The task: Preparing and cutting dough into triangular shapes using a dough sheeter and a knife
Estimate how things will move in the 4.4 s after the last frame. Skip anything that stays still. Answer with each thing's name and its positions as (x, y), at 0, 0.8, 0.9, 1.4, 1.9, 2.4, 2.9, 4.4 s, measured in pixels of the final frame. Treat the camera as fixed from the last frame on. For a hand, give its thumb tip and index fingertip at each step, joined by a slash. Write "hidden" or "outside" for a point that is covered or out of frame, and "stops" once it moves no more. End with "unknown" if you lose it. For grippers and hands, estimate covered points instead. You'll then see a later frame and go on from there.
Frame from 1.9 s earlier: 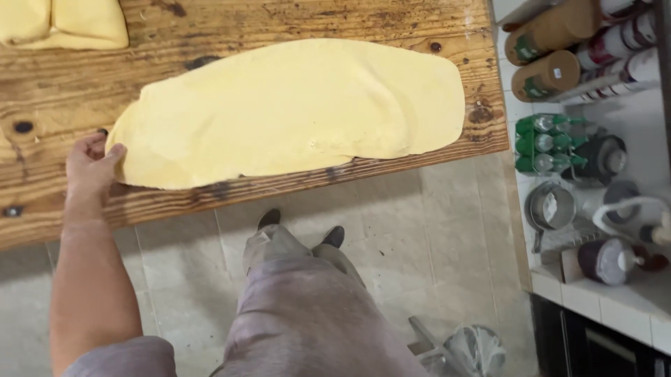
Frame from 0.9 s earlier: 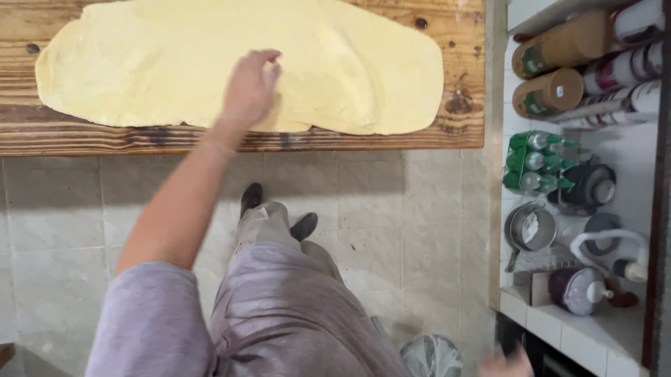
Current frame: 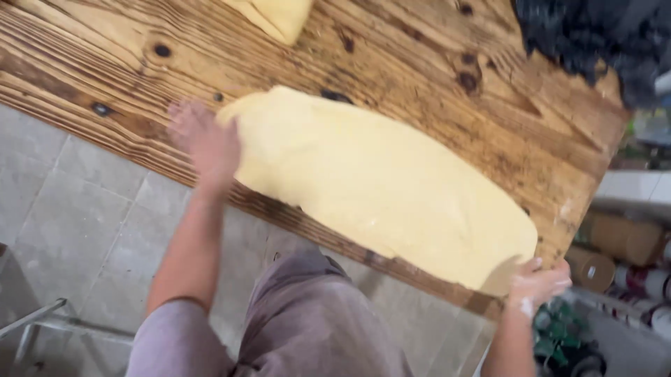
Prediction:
long rolled dough sheet: (375, 185) (354, 182) (355, 177) (380, 141) (394, 172) (385, 171) (375, 173) (414, 184)
left hand: (247, 120)/(217, 101) (278, 169)/(260, 142) (278, 166)/(260, 137) (268, 138)/(283, 123) (307, 93)/(311, 64) (347, 202)/(365, 171) (477, 269)/(490, 235) (294, 228)/(309, 209)
right hand: (533, 256)/(554, 261) (252, 75)/(269, 73) (251, 69)/(266, 67) (292, 98)/(297, 71) (286, 174)/(287, 144) (399, 249)/(417, 226) (518, 250)/(535, 258) (427, 272)/(419, 262)

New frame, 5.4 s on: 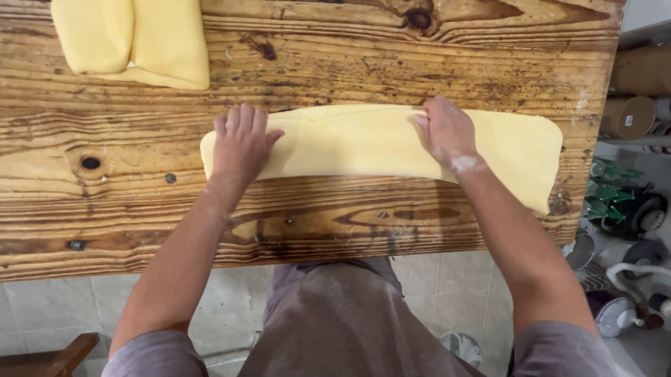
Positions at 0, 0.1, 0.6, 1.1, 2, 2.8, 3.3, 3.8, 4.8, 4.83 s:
long rolled dough sheet: (380, 143) (380, 139) (361, 142) (393, 135) (380, 136) (393, 135) (381, 133) (353, 133) (377, 137) (377, 137)
left hand: (285, 133)/(258, 122) (285, 128)/(260, 112) (341, 138)/(322, 120) (368, 133)/(359, 102) (492, 174)/(496, 137) (488, 101)/(476, 92) (520, 184)/(541, 150) (492, 184)/(502, 148) (268, 197)/(251, 160) (266, 197)/(250, 160)
right hand: (412, 120)/(426, 116) (411, 115)/(423, 107) (363, 129)/(377, 119) (432, 132)/(440, 116) (517, 106)/(526, 111) (558, 143)/(563, 130) (546, 98)/(551, 100) (531, 138)/(550, 115) (280, 193)/(274, 164) (290, 191)/(285, 162)

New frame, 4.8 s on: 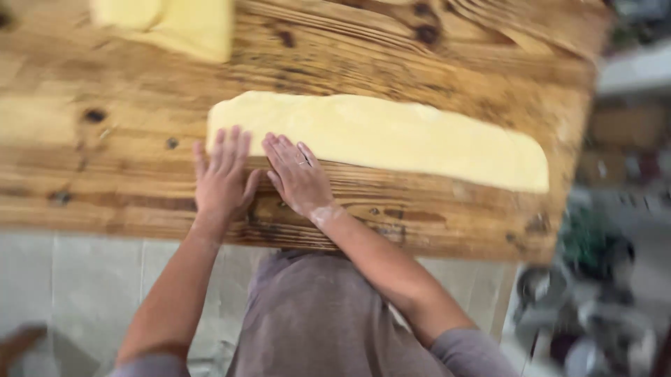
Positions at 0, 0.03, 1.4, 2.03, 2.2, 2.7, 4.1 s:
left hand: (259, 174)/(248, 135) (258, 175)/(247, 135) (429, 198)/(437, 159) (381, 165)/(388, 131) (314, 151)/(305, 116) (220, 145)/(195, 124) (211, 182)/(186, 161)
right hand: (271, 173)/(270, 142) (282, 173)/(280, 143) (459, 184)/(469, 157) (492, 165)/(500, 139) (477, 169)/(490, 143) (301, 205)/(289, 177) (310, 199)/(303, 180)

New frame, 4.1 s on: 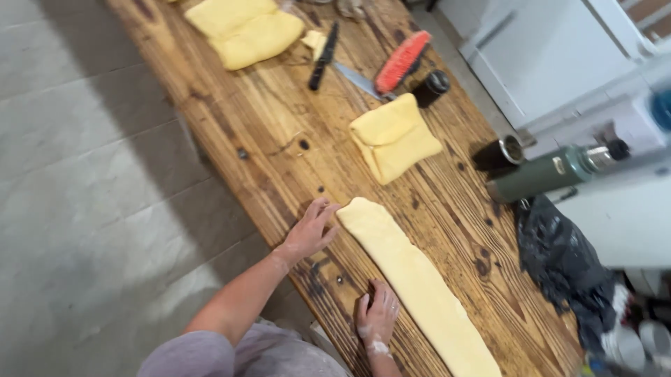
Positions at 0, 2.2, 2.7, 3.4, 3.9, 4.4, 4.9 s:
black-handled knife: (324, 57) (324, 57) (330, 64) (324, 234) (351, 203) (353, 200) (361, 205)
right hand: (367, 297)/(374, 281) (301, 88)/(322, 86) (321, 79)/(324, 84) (290, 243)/(318, 251) (327, 214)/(348, 209) (325, 208)/(346, 209) (335, 204)/(359, 208)

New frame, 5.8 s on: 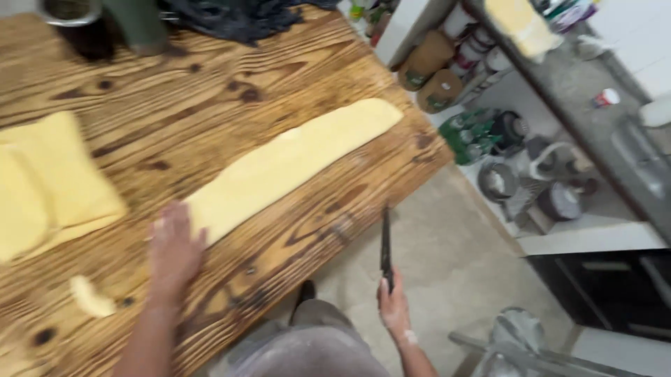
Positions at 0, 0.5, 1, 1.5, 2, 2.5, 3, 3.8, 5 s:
long rolled dough sheet: (285, 162) (289, 162) (292, 165) (288, 170) (274, 176) (289, 183) (288, 189) (288, 186) (299, 196)
black-handled knife: (386, 249) (423, 202) (411, 103) (411, 98) (411, 98) (411, 98) (411, 98) (411, 98) (419, 112)
left hand: (204, 232)/(180, 204) (203, 205)/(177, 195) (211, 195)/(196, 196) (223, 206)/(202, 205) (239, 220)/(238, 218) (260, 273)/(260, 258) (308, 246)/(295, 230) (314, 214)/(312, 199) (296, 226)/(262, 226)
right hand: (384, 281)/(388, 268) (424, 223)/(429, 212) (416, 128)/(421, 110) (361, 115)/(355, 106) (359, 127)/(352, 104) (397, 170)/(390, 169) (364, 211)/(350, 189) (354, 186)/(339, 172) (412, 124)/(417, 99)

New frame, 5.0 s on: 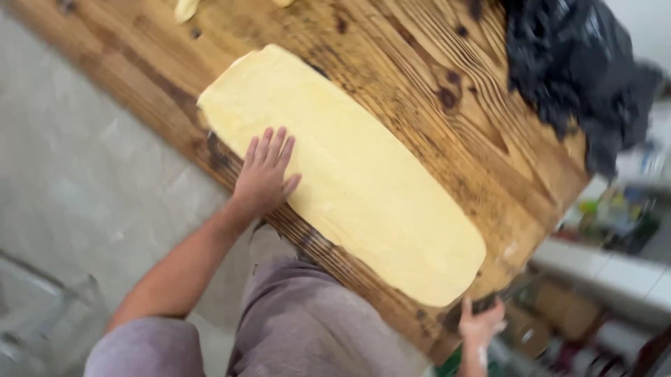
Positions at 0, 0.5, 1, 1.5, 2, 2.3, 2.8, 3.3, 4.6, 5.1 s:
long rolled dough sheet: (341, 173) (341, 173) (341, 173) (341, 173) (341, 173) (341, 173) (341, 173) (341, 173) (348, 164) (368, 169)
black-handled knife: (484, 304) (399, 143) (240, 89) (291, 133) (355, 180) (395, 212) (446, 260) (468, 284) (480, 172) (480, 172)
left hand: (301, 175)/(292, 137) (252, 108)/(223, 81) (250, 97)/(222, 73) (270, 103)/(246, 78) (323, 126)/(308, 96) (360, 156)/(353, 122) (383, 193)/(384, 159) (385, 192)/(388, 161) (226, 168)/(242, 137) (290, 100)/(295, 92)
right hand: (466, 298)/(500, 298) (400, 187)/(411, 159) (284, 137)/(259, 101) (337, 172)/(307, 140) (411, 223)/(369, 187) (430, 248)/(404, 219) (505, 305)/(455, 267) (479, 312)/(471, 287) unknown

